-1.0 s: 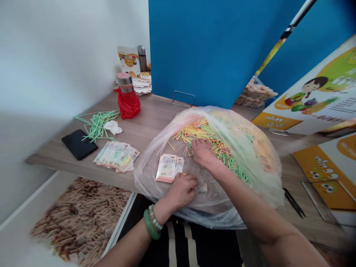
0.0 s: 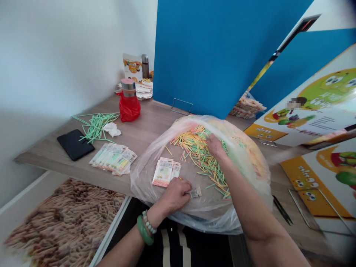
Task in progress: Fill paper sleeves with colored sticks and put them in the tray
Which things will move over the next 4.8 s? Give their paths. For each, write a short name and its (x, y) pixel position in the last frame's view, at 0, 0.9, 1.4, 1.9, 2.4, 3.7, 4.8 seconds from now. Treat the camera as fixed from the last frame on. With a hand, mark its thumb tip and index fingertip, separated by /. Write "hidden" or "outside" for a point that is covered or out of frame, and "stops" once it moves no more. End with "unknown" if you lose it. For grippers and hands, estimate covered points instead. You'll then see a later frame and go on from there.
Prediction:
printed paper sleeve: (194, 193) (194, 192) (204, 194) (212, 193) (195, 179) (194, 201) (213, 196)
bunch of colored sticks: hidden (209, 151) (197, 178) (202, 176) (205, 174) (200, 179) hidden
left hand: (186, 195)/(185, 197) (186, 194)/(186, 198) (197, 196)/(197, 199) (210, 193)/(209, 193) (194, 184)/(194, 185) (190, 199)/(193, 204) (207, 197)/(206, 199)
right hand: (204, 137)/(205, 139) (209, 150)/(206, 149) (197, 182)/(190, 181) (191, 187)/(185, 185) (204, 177)/(204, 174) (197, 178)/(194, 176) unknown

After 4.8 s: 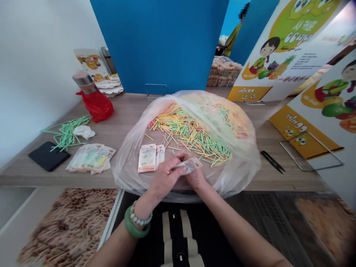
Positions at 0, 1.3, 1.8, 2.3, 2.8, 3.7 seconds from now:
printed paper sleeve: (189, 165) (167, 168) (170, 173) (168, 163) (173, 157) (107, 157)
bunch of colored sticks: hidden (189, 168) (174, 155) hidden hidden hidden
left hand: (184, 168)/(183, 170) (170, 164)/(167, 168) (175, 170)/(171, 174) (177, 161)/(177, 166) (177, 153)/(180, 150) (107, 149)/(105, 141)

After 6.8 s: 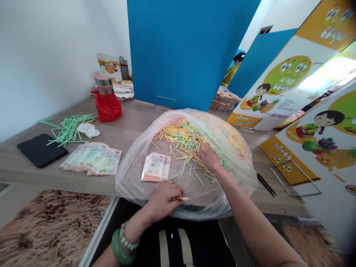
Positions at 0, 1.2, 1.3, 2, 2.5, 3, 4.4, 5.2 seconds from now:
printed paper sleeve: (180, 199) (178, 174) (178, 177) (177, 186) (182, 190) (179, 193) (191, 165) (139, 167)
bunch of colored sticks: (200, 152) (187, 175) (189, 173) (198, 168) (188, 172) (188, 175) hidden hidden
left hand: (180, 200)/(178, 205) (179, 177)/(176, 165) (177, 173)/(176, 165) (180, 179)/(175, 185) (187, 184)/(180, 185) (185, 187)/(179, 188) (191, 159)/(192, 162) (139, 162)/(145, 165)
right hand: (200, 151)/(196, 149) (187, 176)/(185, 176) (188, 175)/(185, 175) (200, 159)/(198, 164) (191, 161)/(189, 165) (190, 167)/(191, 170) (197, 157)/(191, 150) (134, 174)/(133, 170)

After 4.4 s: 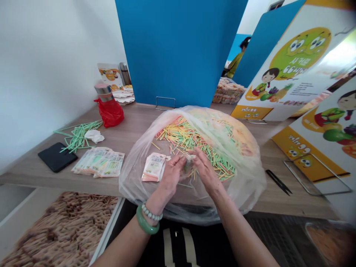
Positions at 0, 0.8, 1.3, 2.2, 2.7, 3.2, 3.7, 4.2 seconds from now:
printed paper sleeve: (187, 165) (138, 167) (116, 171) hidden hidden hidden hidden hidden
stack of filled paper sleeves: (98, 162) (98, 162) (109, 166) (84, 175) (91, 172) (38, 214) outside outside
left hand: (189, 159)/(191, 161) (134, 164)/(141, 167) (92, 152)/(87, 161) (74, 180)/(75, 168) (95, 187)/(91, 165) (45, 226)/(41, 204) outside outside
right hand: (194, 156)/(190, 149) (131, 176)/(131, 172) (116, 162)/(123, 167) (98, 176)/(94, 165) (86, 182)/(88, 165) (40, 224)/(40, 200) (86, 199)/(88, 193) (82, 201)/(86, 194)

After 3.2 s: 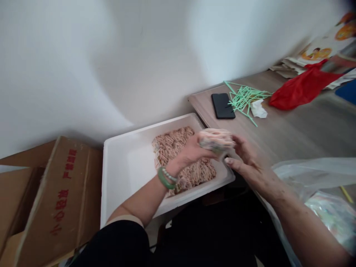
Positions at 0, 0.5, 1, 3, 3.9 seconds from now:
stack of filled paper sleeves: (216, 142) (149, 150) (156, 145) hidden hidden
large clear plastic bag of colored sticks: (320, 208) (320, 208) (320, 208) hidden outside
left hand: (221, 158)/(222, 137) (150, 155)/(152, 148) (153, 148)/(153, 142) outside unknown
right hand: (228, 157)/(229, 137) (237, 161)/(234, 154) (235, 159)/(234, 155) unknown

